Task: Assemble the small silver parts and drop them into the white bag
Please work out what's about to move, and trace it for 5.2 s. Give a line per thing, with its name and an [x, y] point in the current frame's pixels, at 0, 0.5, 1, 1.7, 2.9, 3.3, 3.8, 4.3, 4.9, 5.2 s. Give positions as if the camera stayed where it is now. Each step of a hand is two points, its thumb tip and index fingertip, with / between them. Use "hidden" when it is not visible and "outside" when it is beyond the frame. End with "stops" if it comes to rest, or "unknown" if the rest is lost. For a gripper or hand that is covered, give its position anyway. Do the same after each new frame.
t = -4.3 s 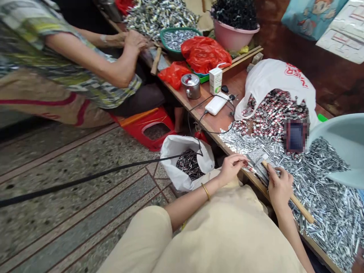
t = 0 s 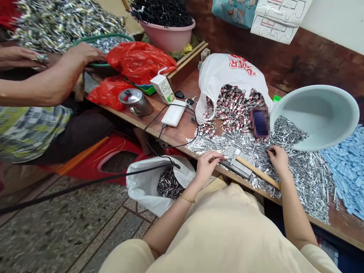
red-and-white patterned clipper body: [222, 159] [222, 158] [221, 159] [222, 159] [230, 165] [229, 165] [231, 168] [228, 170] [214, 163] [215, 161]
left hand: [220, 158]/[222, 158] [224, 160]/[220, 159] [223, 160]/[222, 160] [222, 159]/[219, 163] [227, 166]/[231, 166] [225, 165]/[229, 164] [227, 169]/[231, 169] [222, 167]/[226, 167] [214, 161]/[211, 162] [216, 159]/[212, 159]
right hand: [269, 150]/[267, 150] [236, 154]/[233, 156] [229, 156]/[225, 157] [225, 155]/[224, 160] [231, 166]/[231, 161] [233, 165]/[231, 165] [235, 165]/[230, 167] [249, 159]/[246, 158] [258, 152]/[256, 151] [243, 155]/[243, 153]

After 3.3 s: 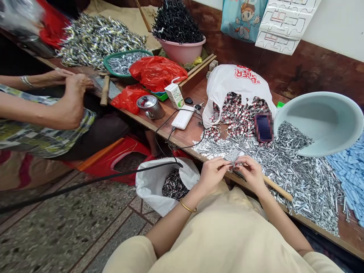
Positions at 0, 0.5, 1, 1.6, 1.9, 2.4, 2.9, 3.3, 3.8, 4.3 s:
red-and-white patterned clipper body: [233, 165] [234, 168] [232, 170] [218, 164] stops
left hand: [229, 165]/[233, 165] [231, 168]/[235, 169] [227, 168]/[230, 168] [219, 162]/[216, 163] [220, 160]/[217, 160] stops
right hand: [236, 165]/[235, 165] [239, 165]/[234, 167] [253, 161]/[249, 160] [262, 155]/[260, 153] [247, 156]/[247, 154] [226, 156]/[226, 156] [227, 156]/[220, 157] [225, 157]/[221, 162] [225, 159]/[219, 156] [223, 156]/[216, 153]

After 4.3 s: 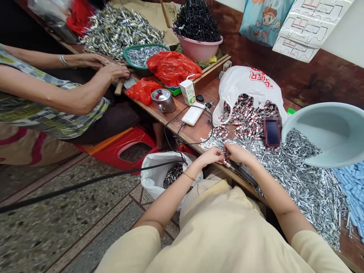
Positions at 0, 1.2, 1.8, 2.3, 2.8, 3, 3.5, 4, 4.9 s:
wooden-handled hammer: hidden [265, 180] [263, 180] [265, 180] [268, 181] [275, 182] [268, 175] stops
smartphone in red case: [272, 132] [272, 132] [272, 132] [272, 132] [272, 132] [272, 132] [272, 132] [272, 130] [269, 125]
red-and-white patterned clipper body: [226, 163] [227, 163] [227, 163] [228, 162] [226, 163] [224, 155] [224, 157] [228, 152] [229, 151]
left hand: [225, 160]/[223, 159] [226, 159]/[223, 159] [226, 159]/[223, 160] [224, 159]/[223, 163] [223, 158]/[225, 159] [221, 154]/[223, 152] [223, 152]/[222, 153] [223, 151]/[226, 151] [223, 150]/[226, 150]
right hand: [230, 155]/[222, 152] [241, 166]/[234, 157] [239, 168]/[232, 157] [241, 167]/[232, 155] [247, 165]/[241, 155] [256, 169]/[249, 159] [277, 140]/[278, 130] [278, 143]/[282, 135] [262, 131]/[276, 124]

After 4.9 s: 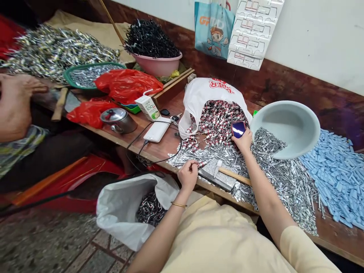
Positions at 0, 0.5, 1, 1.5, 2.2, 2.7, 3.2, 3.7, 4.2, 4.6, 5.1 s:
wooden-handled hammer: [242, 179] [242, 179] [242, 179] [242, 179] [242, 179] [242, 179] [242, 179] [251, 183] stops
red-and-white patterned clipper body: [201, 164] [201, 165] [202, 164] [201, 164] [196, 164] [211, 169] [214, 173] [211, 174] [214, 173] stops
left hand: [193, 164]/[198, 164] [193, 166]/[198, 165] [193, 164]/[197, 164] [193, 164]/[198, 164] [189, 165]/[193, 164] [207, 169]/[211, 167] [208, 172]/[212, 171] [206, 171]/[209, 173] [211, 172]/[214, 172] [214, 172]/[216, 173] [211, 173]/[213, 174]

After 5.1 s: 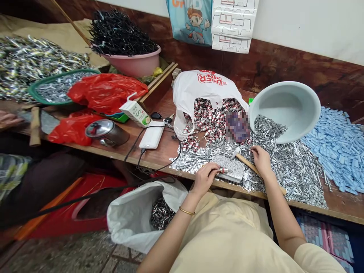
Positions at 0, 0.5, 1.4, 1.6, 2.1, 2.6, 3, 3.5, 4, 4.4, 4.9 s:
red-and-white patterned clipper body: [222, 170] [222, 171] [221, 171] [221, 170] [220, 168] [220, 171] [222, 179] [223, 180] [227, 175] [226, 177] [213, 179]
left hand: [218, 169]/[220, 170] [219, 170]/[219, 171] [218, 169]/[220, 170] [218, 170]/[219, 170] [215, 168]/[220, 167] [217, 171]/[221, 171] [219, 176]/[223, 177] [221, 177]/[224, 178] [225, 172]/[228, 174] [224, 174]/[224, 175] [211, 176]/[208, 177]
right hand: [254, 151]/[250, 149] [227, 163]/[223, 165] [225, 165]/[223, 168] [224, 165]/[222, 169] [223, 167]/[221, 168] [225, 170]/[221, 169] [228, 177]/[224, 177] [229, 178]/[225, 177] [234, 173]/[230, 173] [231, 173]/[228, 173] [260, 156]/[259, 159]

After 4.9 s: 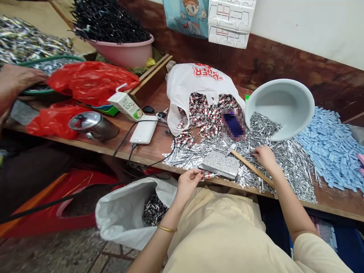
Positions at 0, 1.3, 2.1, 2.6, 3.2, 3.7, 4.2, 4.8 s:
red-and-white patterned clipper body: [208, 175] [199, 172] [199, 171] [200, 171] stops
left hand: [206, 172]/[202, 173] [199, 169]/[195, 169] [197, 168]/[197, 167] stops
right hand: [254, 153]/[254, 156] [243, 147]/[244, 146] [204, 170]/[198, 172] [204, 171]/[197, 172] [205, 169]/[198, 172] [206, 168]/[199, 171] [206, 173]/[199, 174] [243, 163]/[243, 159]

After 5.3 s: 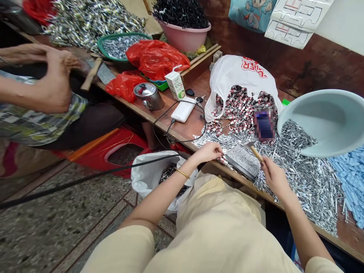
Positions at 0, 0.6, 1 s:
wooden-handled hammer: [271, 171] [260, 175] [258, 177]
right hand: [263, 165]/[259, 159] [247, 169]/[238, 157] [246, 171]/[237, 159]

